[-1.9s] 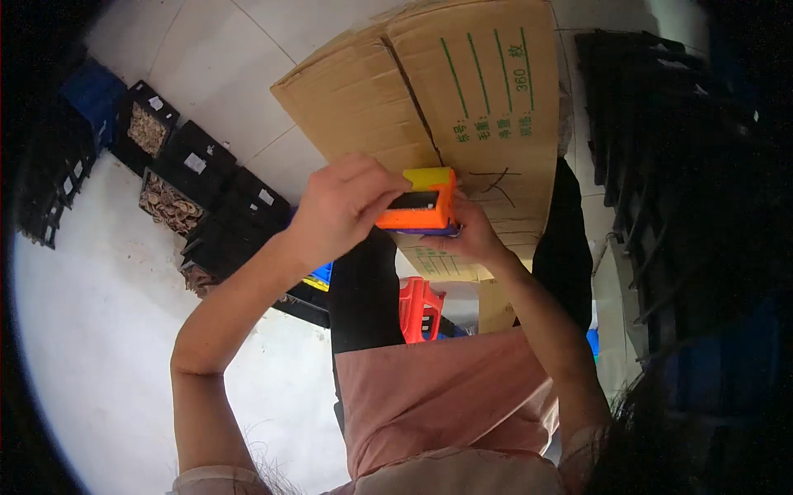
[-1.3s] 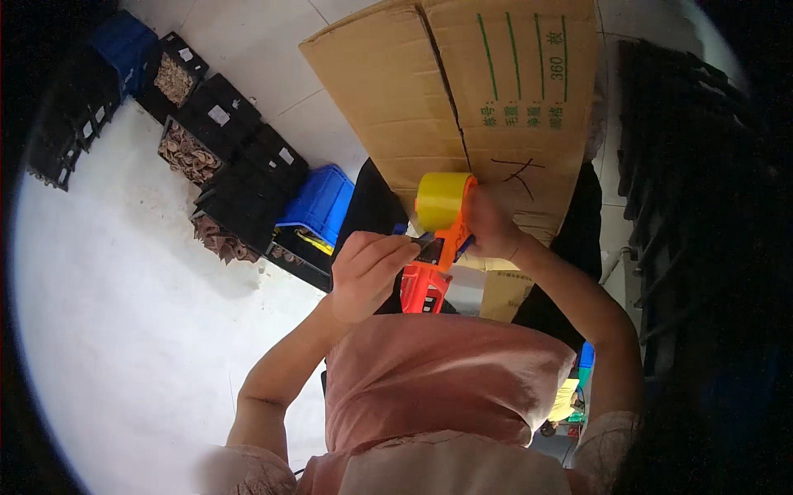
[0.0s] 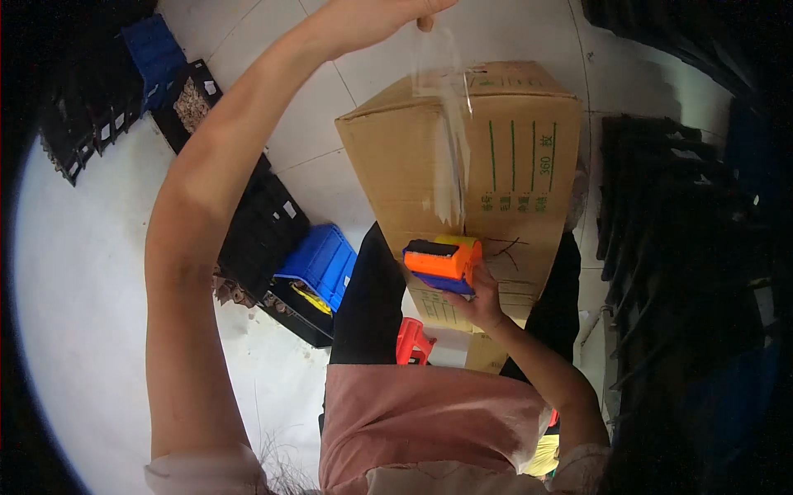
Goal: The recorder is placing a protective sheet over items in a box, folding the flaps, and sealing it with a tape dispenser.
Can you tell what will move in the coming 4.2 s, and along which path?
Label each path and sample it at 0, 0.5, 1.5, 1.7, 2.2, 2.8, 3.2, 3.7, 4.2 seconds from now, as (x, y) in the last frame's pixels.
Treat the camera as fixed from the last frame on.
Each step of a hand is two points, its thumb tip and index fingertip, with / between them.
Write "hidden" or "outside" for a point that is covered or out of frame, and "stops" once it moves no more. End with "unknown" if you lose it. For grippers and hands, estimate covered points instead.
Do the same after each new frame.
left hand: (442, 8)/(431, 3) (424, 21)/outside (393, 49)/(358, 56) (401, 47)/(377, 52) (390, 33)/(381, 29) (452, 17)/(446, 20) (453, 18)/(446, 23) (464, 56)/(457, 51) (475, 47)/(457, 50)

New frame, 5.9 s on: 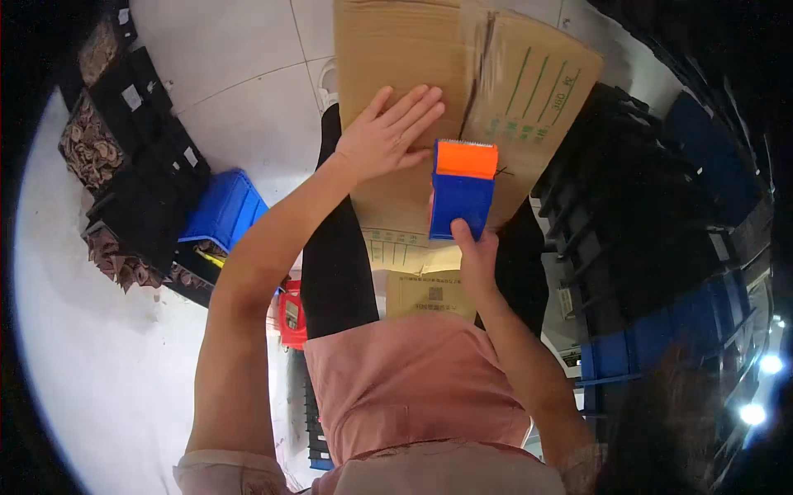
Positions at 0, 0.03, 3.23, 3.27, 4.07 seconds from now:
orange and blue tape dispenser: (462, 188) (463, 188) (412, 259) (411, 258) (373, 263)
left hand: (422, 148)/(436, 101) (421, 144)/(436, 100) (395, 246)/(420, 247) (395, 245)/(421, 246) (367, 219)/(390, 203)
right hand: (455, 222)/(451, 217) (454, 223)/(450, 218) (407, 261)/(407, 264) (407, 260)/(406, 263) (373, 263)/(367, 271)

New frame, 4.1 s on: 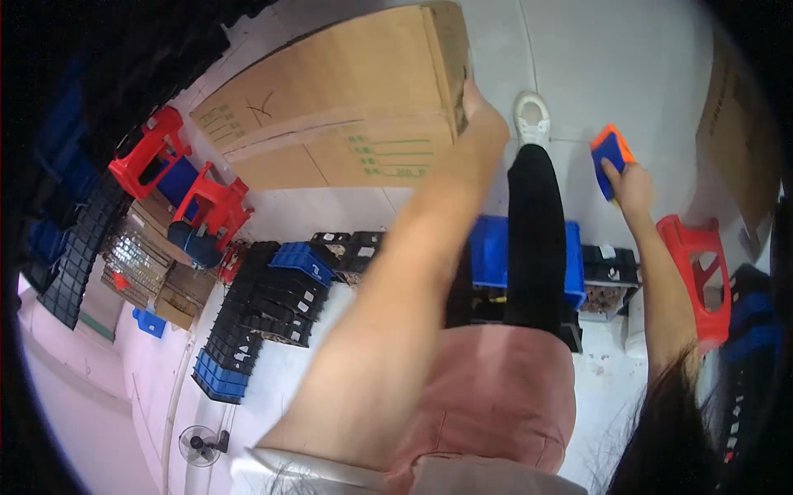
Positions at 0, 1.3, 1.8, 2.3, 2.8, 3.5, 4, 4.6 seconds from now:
orange and blue tape dispenser: (611, 161) (423, 316) (453, 368) (471, 405) (455, 387) (464, 332) (442, 313) (449, 292)
left hand: (499, 139)/(495, 101) (310, 433)/(322, 420) (423, 362)/(426, 327) (438, 465)/(467, 434) (461, 378)/(460, 362) outside outside outside
right hand: (605, 160)/(624, 178) (439, 333)/(424, 315) (437, 410)/(464, 387) (447, 442)/(481, 424) (444, 429)/(475, 411) (454, 372)/(471, 349) (416, 358)/(442, 329) (438, 334)/(450, 317)

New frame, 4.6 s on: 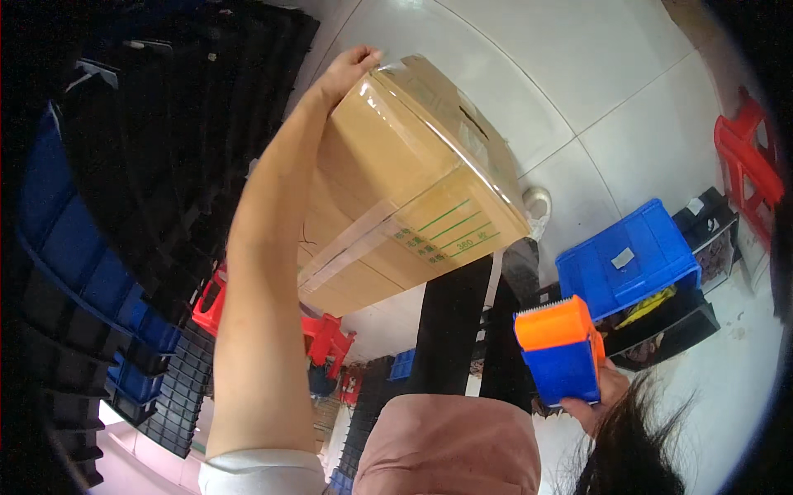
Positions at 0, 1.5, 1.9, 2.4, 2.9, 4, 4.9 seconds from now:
orange and blue tape dispenser: (560, 351) (525, 244) (540, 256) (532, 244) (548, 223) (551, 281) (541, 294)
left hand: (383, 57)/(379, 62) (485, 245)/(506, 226) (469, 235)/(505, 222) (468, 232)/(497, 214) (458, 212)/(470, 191) (400, 28)/(387, 69) (399, 21)/(382, 62)
right hand: (562, 401)/(570, 377) (519, 265)/(532, 262) (543, 287)/(552, 269) (530, 262)/(541, 255) (539, 220)/(543, 236) (557, 280)/(553, 281) (548, 293)/(540, 298)

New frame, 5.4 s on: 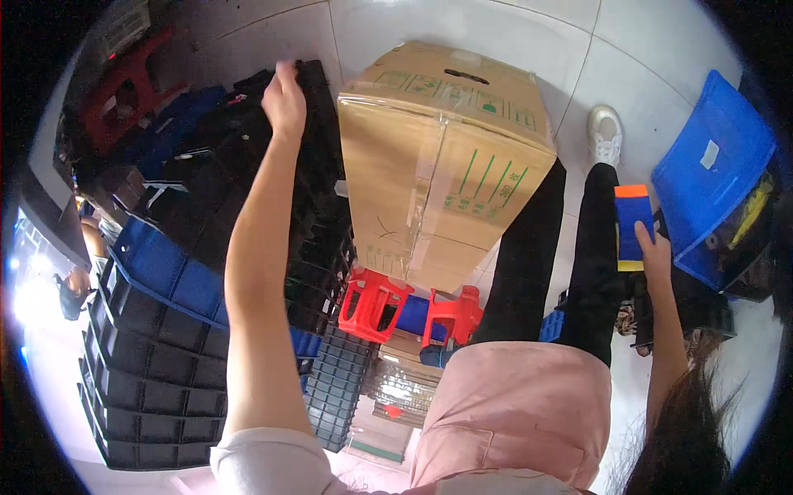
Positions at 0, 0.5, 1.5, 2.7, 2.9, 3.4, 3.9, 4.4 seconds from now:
orange and blue tape dispenser: (634, 225) (625, 232) (620, 249) (421, 371) (461, 403) (482, 351) (468, 348) (476, 344)
left hand: (287, 62)/(291, 61) (419, 84)/(409, 48) (567, 73)/(551, 57) (391, 338)/(395, 339) (363, 303)/(367, 301) (340, 226)/(346, 225) (344, 214)/(352, 208) (387, 205)/(371, 195)
right hand: (639, 223)/(636, 227) (631, 233)/(626, 238) (627, 261)/(619, 253) (426, 394)/(434, 384) (457, 421)/(467, 412) (473, 374)/(492, 366) (461, 371)/(473, 358) (467, 368)/(484, 357)

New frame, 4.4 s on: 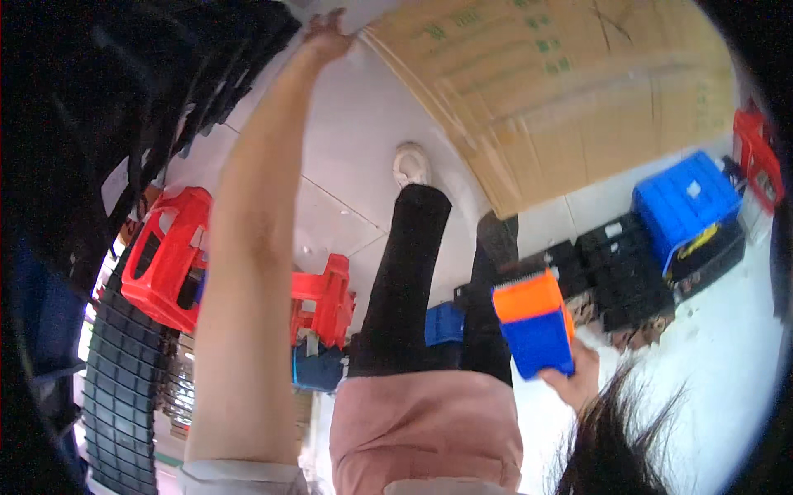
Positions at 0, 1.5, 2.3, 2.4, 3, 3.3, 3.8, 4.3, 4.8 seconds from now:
orange and blue tape dispenser: (535, 325) (485, 181) (549, 239) (550, 242) (569, 267) (573, 292) (552, 298) (566, 307) (572, 309)
left hand: (360, 42)/(333, 21) (481, 206)/(508, 191) (481, 136)/(472, 129) (477, 137)/(468, 129) (440, 153)/(474, 132) (364, 116)/(410, 92) outside (379, 13)/(323, 2) (387, 107)/(378, 108)
right hand: (534, 375)/(549, 349) (463, 181)/(456, 180) (556, 242)/(544, 239) (557, 247)/(544, 246) (577, 278)/(567, 281) (579, 298)/(573, 302) (559, 306)/(557, 308) (573, 311)/(566, 316) (578, 315)/(573, 319)

